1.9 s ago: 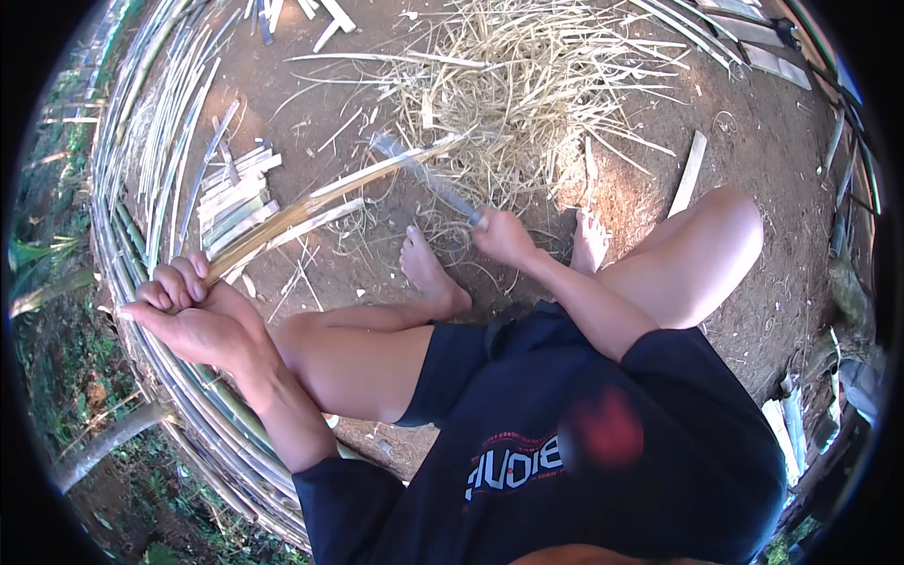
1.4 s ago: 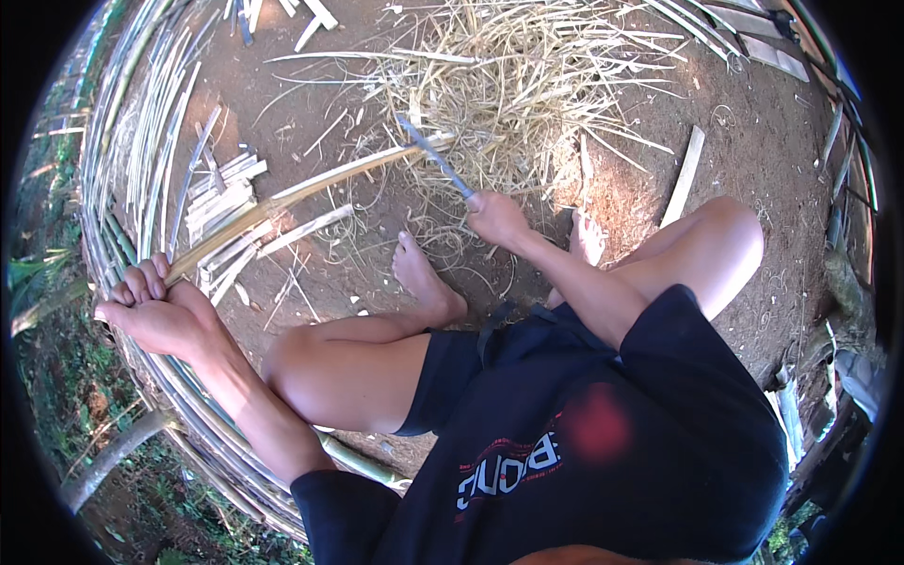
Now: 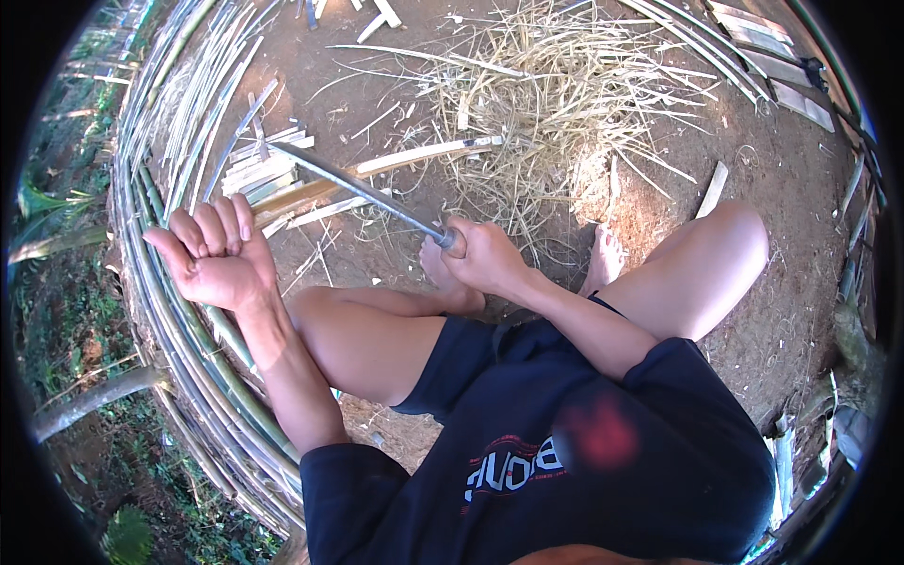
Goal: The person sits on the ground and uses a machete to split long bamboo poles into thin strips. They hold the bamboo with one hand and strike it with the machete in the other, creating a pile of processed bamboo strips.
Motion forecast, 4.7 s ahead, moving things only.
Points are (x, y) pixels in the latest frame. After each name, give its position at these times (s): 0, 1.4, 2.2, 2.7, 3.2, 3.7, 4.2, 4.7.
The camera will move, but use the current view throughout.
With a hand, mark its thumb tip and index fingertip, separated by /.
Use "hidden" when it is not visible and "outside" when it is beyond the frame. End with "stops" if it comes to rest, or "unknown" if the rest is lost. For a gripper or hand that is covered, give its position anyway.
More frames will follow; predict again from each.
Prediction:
long bamboo strip: (347, 174) (375, 171) (359, 165) (348, 170) (339, 169) (341, 172) (336, 177) (332, 173)
machete: (379, 199) (489, 160) (455, 176) (499, 167) (509, 172) (527, 178) (437, 188) (517, 180)
left hand: (145, 234)/(195, 259) (157, 268)/(214, 286) (141, 219)/(183, 256) (146, 207)/(181, 244) (151, 207)/(183, 239) (139, 214)/(176, 238) (148, 228)/(176, 236) (147, 215)/(171, 225)
right hand: (450, 250)/(454, 244) (523, 214)/(530, 213) (513, 209)/(516, 210) (522, 208)/(523, 209) (532, 207)/(536, 207) (536, 217)/(539, 215) (488, 232)/(492, 230) (533, 220)/(535, 220)

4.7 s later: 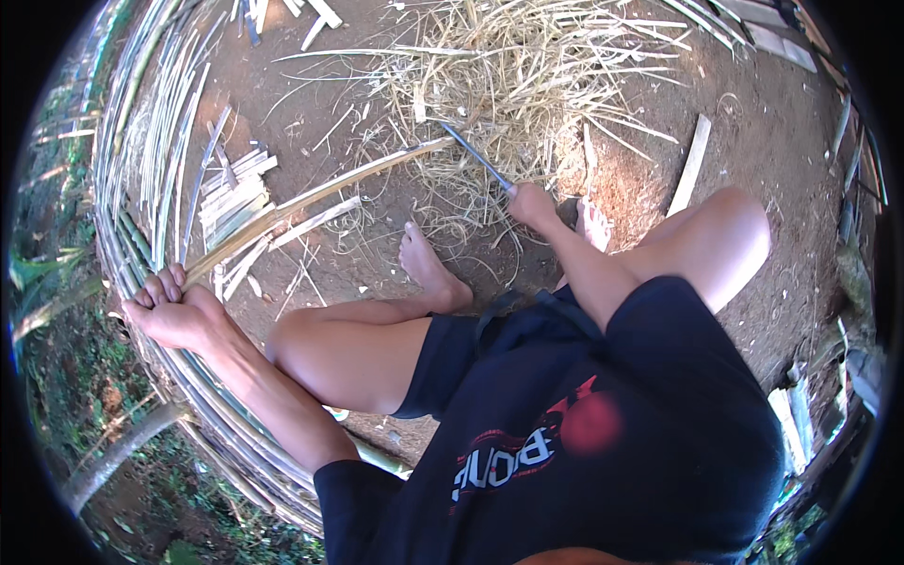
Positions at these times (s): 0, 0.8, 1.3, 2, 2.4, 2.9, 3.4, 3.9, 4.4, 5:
long bamboo strip: (282, 210) (291, 253) (347, 310) (385, 311) (373, 290) (362, 260) (369, 256) (376, 256) (381, 233) (369, 228)
machete: (484, 162) (315, 240) (366, 272) (401, 262) (406, 232) (372, 259) (391, 217) (377, 245) (437, 168) (386, 194)
left hand: (124, 301)/(146, 306) (137, 368)/(181, 362) (249, 476)/(296, 449) (310, 505)/(352, 471) (280, 493)/(322, 461) (239, 476)/(287, 451) (245, 482)/(292, 452) (258, 488)/(304, 456) (235, 482)/(281, 455) (205, 448)/(247, 433)
right hand: (507, 202)/(509, 201) (390, 291)/(398, 272) (440, 317)/(455, 306) (478, 299)/(489, 292) (480, 263)/(485, 260) (459, 267)/(462, 257) (463, 248)/(467, 245) (459, 242)/(463, 241) (485, 208)/(486, 212) (449, 217)/(450, 217)

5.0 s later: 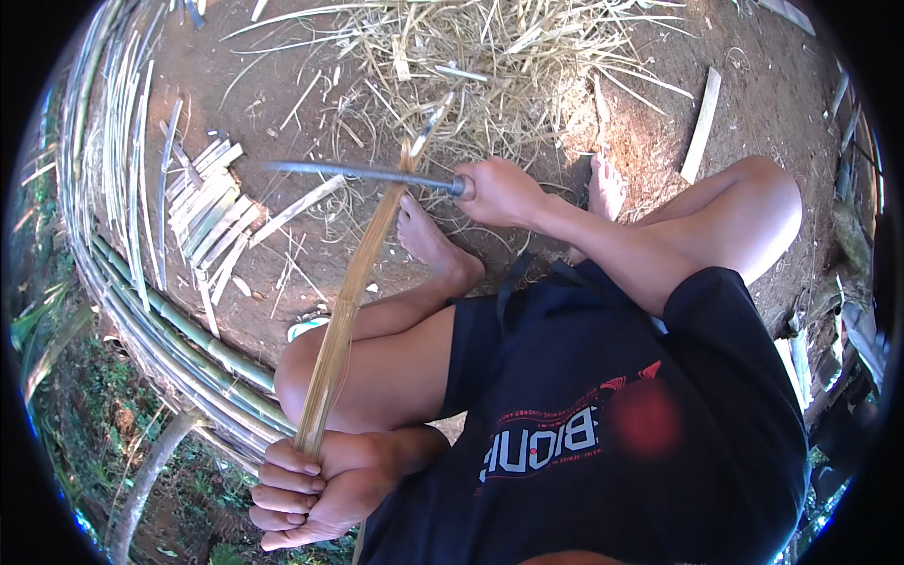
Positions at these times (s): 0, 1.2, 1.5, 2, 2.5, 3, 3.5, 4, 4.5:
long bamboo strip: (376, 233) (363, 233) (364, 229) (367, 231) (363, 237) (371, 225) (365, 230) (359, 223) (350, 240)
machete: (381, 174) (387, 202) (396, 173) (432, 115) (391, 174) (430, 108) (425, 139) (461, 111) (459, 118)
left hand: (263, 544)/(300, 518) (245, 510)/(285, 495) (241, 513)/(280, 499) (240, 507)/(279, 495) (242, 507)/(283, 495) (235, 498)/(276, 490) (232, 515)/(259, 494) (229, 484)/(268, 478) (223, 474)/(258, 465)
right hand: (461, 194)/(462, 192) (475, 179)/(477, 176) (478, 172)/(482, 172) (484, 146)/(488, 148) (475, 163)/(479, 166) (488, 132)/(492, 136) (494, 138)/(497, 138) (519, 135)/(519, 134) (513, 151)/(517, 151)

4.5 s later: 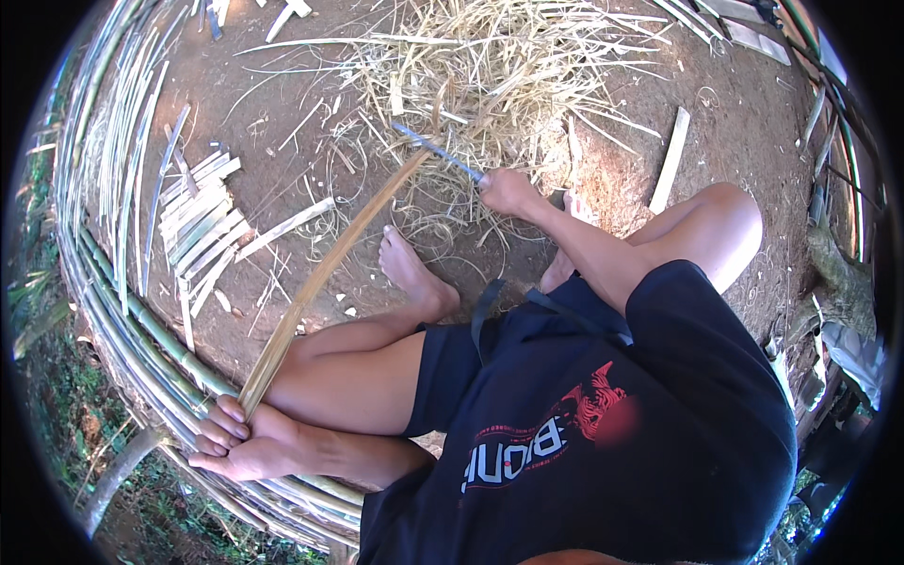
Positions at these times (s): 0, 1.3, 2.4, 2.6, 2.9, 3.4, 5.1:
long bamboo strip: (340, 247) (352, 249) (362, 273) (342, 269) (344, 263) (340, 274) (336, 301)
machete: (446, 155) (452, 153) (480, 155) (415, 190) (458, 162) (415, 186) (352, 280)
left hand: (188, 459)/(225, 453) (186, 468)/(241, 469) (210, 502)/(263, 481) (195, 469)/(247, 471) (193, 461)/(244, 468) (194, 462)/(244, 463) (228, 479)/(236, 469)
right hand: (494, 188)/(497, 189) (489, 193)/(489, 191) (501, 200)/(505, 201) (475, 218)/(476, 215) (491, 204)/(491, 202) (481, 211)/(481, 208) (443, 292)/(439, 281)

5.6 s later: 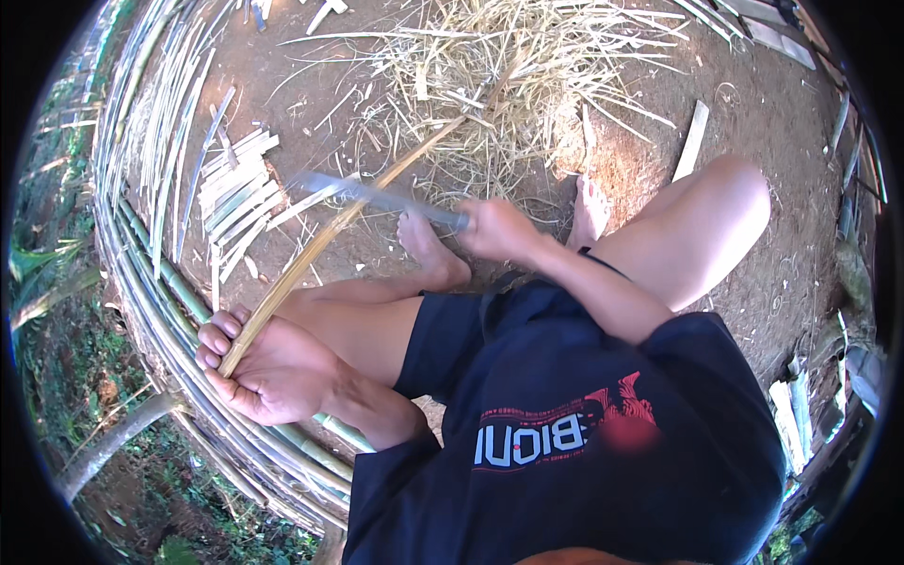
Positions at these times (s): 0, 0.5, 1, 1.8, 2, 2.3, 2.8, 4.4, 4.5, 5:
long bamboo strip: (343, 218) (331, 208) (308, 190) (281, 142) (284, 147) (283, 155) (267, 157) (291, 133) (288, 137) (294, 125)
machete: (395, 202) (442, 150) (436, 155) (454, 140) (371, 161) (494, 137) (500, 136) (467, 160) (478, 155) (495, 180)
left hand: (210, 375)/(217, 364) (190, 348)/(195, 336) (154, 306)/(163, 293) (121, 185)/(138, 167) (140, 181)/(149, 178) (145, 198)/(153, 194) (144, 196)/(148, 183) (165, 195)/(163, 177) (153, 197)/(150, 177) (101, 235)/(112, 228)
right hand: (469, 225)/(471, 221) (495, 184)/(493, 184) (488, 182)/(492, 185) (466, 187)/(476, 191) (434, 209)/(440, 209) (511, 172)/(517, 177) (512, 173)/(525, 173) (479, 191)/(492, 198) (490, 197)/(503, 203) (483, 102)/(498, 48)

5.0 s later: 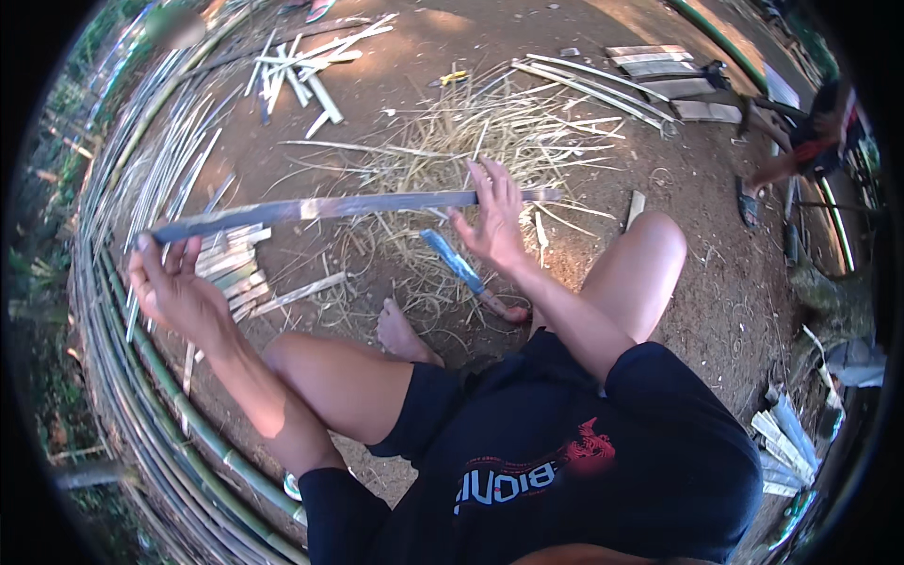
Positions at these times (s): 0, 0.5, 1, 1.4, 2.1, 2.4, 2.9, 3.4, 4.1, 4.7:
long bamboo strip: (328, 206) (311, 221) (314, 223) (433, 212) (430, 234) (351, 194) (352, 198) (357, 192) (346, 250) (348, 263)
machete: (466, 274) (466, 274) (466, 274) (466, 274) (466, 274) (466, 274) (464, 272) (459, 259) (455, 241) (388, 276)
left hand: (144, 237)/(153, 238) (179, 211)/(185, 209) (188, 213)/(186, 197) (367, 273)/(365, 225) (422, 304)/(438, 270) (313, 223)/(302, 197) (228, 219)/(218, 202) (225, 182)/(215, 163) (216, 233)/(233, 215) (160, 276)/(202, 299)
right hand: (459, 209)/(472, 165) (458, 251)/(467, 257) (453, 256)/(451, 263) (446, 226)/(441, 229) (431, 209)/(425, 220) (444, 233)/(448, 236) (482, 296)/(486, 287) (460, 292)/(469, 309) (472, 316)/(480, 305) (445, 311)/(443, 303)

